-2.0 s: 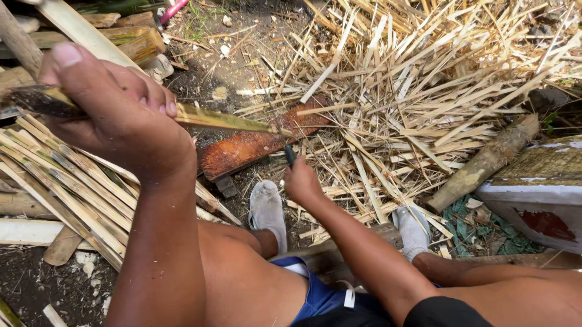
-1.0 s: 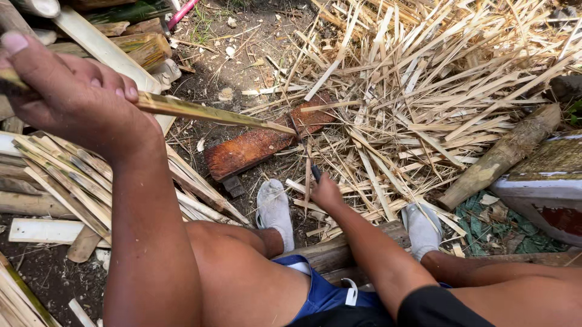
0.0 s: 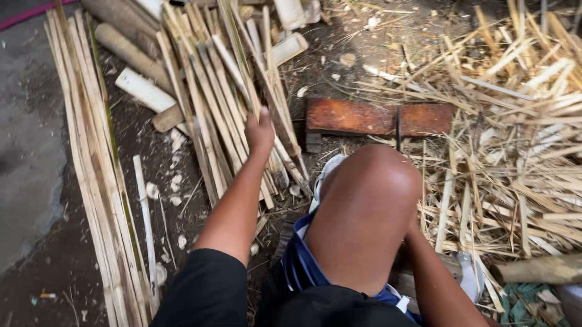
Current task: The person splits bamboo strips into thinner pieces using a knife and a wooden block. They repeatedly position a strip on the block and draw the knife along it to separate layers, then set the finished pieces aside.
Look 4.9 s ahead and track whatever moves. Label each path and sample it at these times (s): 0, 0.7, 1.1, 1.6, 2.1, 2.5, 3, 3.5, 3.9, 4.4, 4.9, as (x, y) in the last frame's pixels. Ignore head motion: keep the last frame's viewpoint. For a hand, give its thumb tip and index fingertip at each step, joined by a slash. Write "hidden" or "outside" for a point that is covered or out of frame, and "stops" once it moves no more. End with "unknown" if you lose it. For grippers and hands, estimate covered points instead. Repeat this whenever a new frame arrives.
long knife with dark teal handle: (398, 132) (400, 129) (402, 136) (406, 144) (477, 177) (505, 143) (491, 104) (524, 71) (523, 71) outside (495, 116)
green-edged bamboo strip: (255, 95) (273, 112) (273, 112) hidden hidden hidden hidden hidden hidden hidden hidden
pale thick bamboo strip: hidden (242, 93) (249, 101) (256, 47) (429, 9) (494, 27) (485, 47) (499, 50) (494, 52) (491, 49) (486, 46)
left hand: (266, 106)/(251, 110) (277, 138)/(265, 135) (275, 139)/(254, 140) (258, 65)/(235, 55) outside outside outside outside outside outside outside
right hand: (383, 199)/(390, 201) (381, 202)/(389, 201) (388, 208)/(396, 206) (404, 221)/(413, 221) (450, 212)/(449, 219) (480, 209)/(490, 201) (484, 213)/(488, 205) (497, 207)/(500, 207) (501, 202)/(505, 201) (549, 227)/(551, 208) (471, 179)/(485, 173)

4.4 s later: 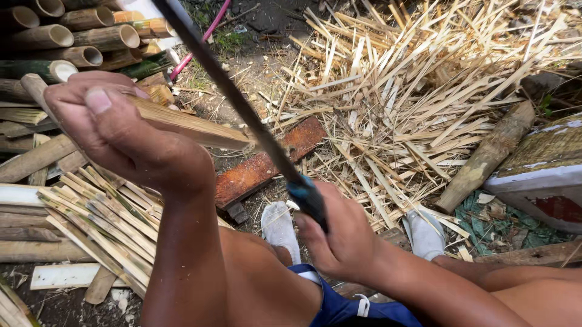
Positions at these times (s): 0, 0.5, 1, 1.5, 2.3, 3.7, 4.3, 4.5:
long knife with dark teal handle: (241, 104) (269, 141) (262, 125) (245, 119) (247, 149) (254, 89) (237, 111) (253, 93)
pale thick bamboo strip: (200, 129) (201, 125) (194, 122) (182, 123) (167, 141) (195, 126) (212, 128) (211, 128)
left hand: (101, 101)/(128, 105) (95, 87)/(118, 90) (76, 70)/(116, 75) (55, 82)/(113, 84) (6, 119)/(74, 119) (81, 92)/(113, 101) (107, 102)/(137, 103) (104, 106)/(132, 102)
right hand: (301, 212)/(304, 193) (287, 189)/(297, 176) (286, 175)/(297, 170) (281, 178)/(287, 172) (276, 179)/(277, 169) (307, 207)/(304, 185) (287, 182)/(299, 177) (310, 215)/(308, 196)

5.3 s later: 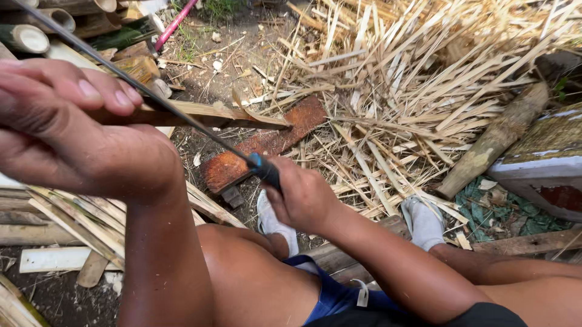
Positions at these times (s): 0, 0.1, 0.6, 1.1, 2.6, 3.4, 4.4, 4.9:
long knife with dark teal handle: (173, 111) (263, 114) (264, 121) (257, 123) (291, 115) (275, 118) (258, 111) (259, 110)
pale thick bamboo strip: (182, 114) (176, 113) (161, 121) (154, 122) (151, 117) (182, 113) (190, 123) (187, 107)
left hand: (4, 98)/(79, 111) outside/(74, 113) outside/(40, 113) outside/(27, 119) outside/(9, 64) (74, 69)/(90, 73) (57, 78)/(63, 79) outside/(62, 53)
right hand: (270, 186)/(275, 166) (280, 159)/(290, 155) (285, 162)/(295, 161) (284, 168)/(288, 158) (316, 173)/(317, 164) (319, 191)/(320, 168) (305, 175)/(320, 174) (296, 176)/(305, 169)

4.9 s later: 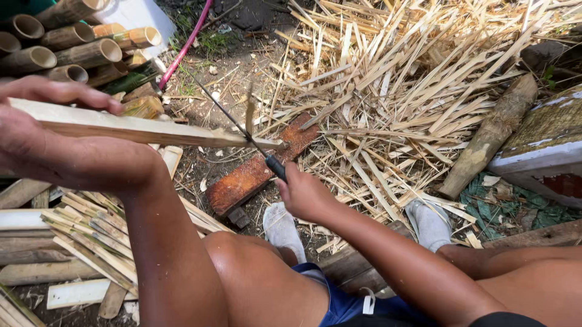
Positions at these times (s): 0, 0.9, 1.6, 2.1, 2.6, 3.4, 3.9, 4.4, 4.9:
long knife with dark teal handle: (238, 125) (258, 133) (192, 143) (263, 135) (263, 134) (284, 158) (298, 150) (210, 147) (218, 165)
pale thick bamboo strip: (155, 132) (142, 139) (139, 137) (147, 137) (138, 139) (139, 138) (122, 139) (115, 150) (105, 153)
left hand: outside/(41, 99) outside/(13, 135) (2, 127)/(23, 143) (17, 125)/(34, 140) (7, 136)/(23, 154) outside/(14, 122) outside/(27, 123) outside/(21, 143) outside/(5, 147)
right hand: (279, 184)/(289, 176) (279, 167)/(286, 165) (265, 186)/(267, 172) (284, 174)/(290, 171) (282, 171)/(292, 168) (303, 191)/(310, 189) (303, 180)/(307, 178) (249, 208)/(258, 196) (261, 203)/(267, 191)

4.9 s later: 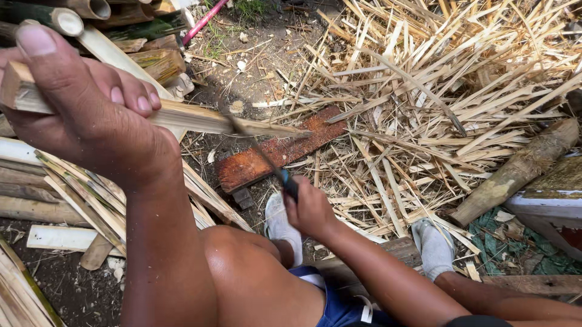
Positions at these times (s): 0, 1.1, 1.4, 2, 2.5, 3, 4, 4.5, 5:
long knife with dark teal handle: (253, 145) (278, 147) (257, 115) (280, 161) (251, 141) (298, 155) (282, 121) (301, 148) (305, 139)
pale thick bamboo strip: (177, 116) (187, 115) (183, 112) (201, 117) (206, 110) (178, 103) (195, 105) (196, 106) (172, 103)
left hand: (39, 55)/(80, 89) (80, 66)/(74, 66) (73, 62)/(75, 65) (79, 50)/(109, 82) (88, 54)/(131, 89) (51, 49)/(94, 83) (77, 57)/(96, 40) (75, 61)/(61, 34) (43, 63)/(8, 30)
right hand: (290, 193)/(297, 182) (301, 197)/(309, 190) (282, 180)/(294, 176) (296, 207)/(302, 198) (292, 198)/(299, 184) (307, 182)/(312, 180) (312, 197)/(317, 188) (305, 186)/(315, 181) (317, 185)/(323, 183)

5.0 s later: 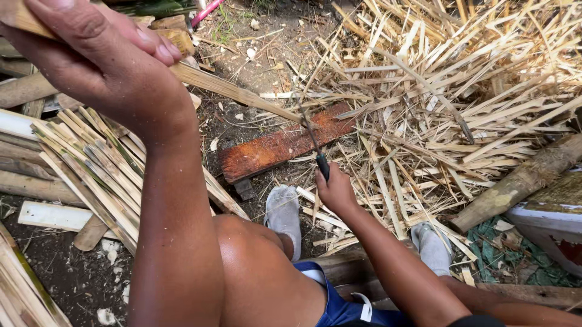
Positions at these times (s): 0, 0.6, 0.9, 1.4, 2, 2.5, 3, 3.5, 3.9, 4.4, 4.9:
long knife with dark teal handle: (309, 130) (320, 139) (283, 123) (327, 134) (293, 124) (261, 101) (306, 102) (330, 127) (443, 47) (391, 46) (316, 146)
pale thick bamboo strip: (191, 75) (190, 75) (206, 71) (204, 83) (216, 83) (214, 87) (243, 75) (276, 106) (275, 104) (269, 100) (236, 81)
left hand: (66, 18)/outside (80, 25)/(91, 4) (89, 16)/(105, 4) (79, 24)/(101, 16) (96, 27)/(133, 41) (87, 20)/(141, 57) outside/(176, 6) outside/(250, 13) outside/(230, 4) outside/(203, 3) outside
right hand: (318, 177)/(324, 175) (325, 185)/(330, 188) (301, 171)/(308, 165) (325, 176)/(332, 181) (311, 172)/(316, 165) (311, 161)/(318, 154) (322, 150)/(326, 152) (334, 152)/(340, 151) (352, 148)/(349, 137) (349, 140)/(350, 128) (323, 184)/(330, 177)

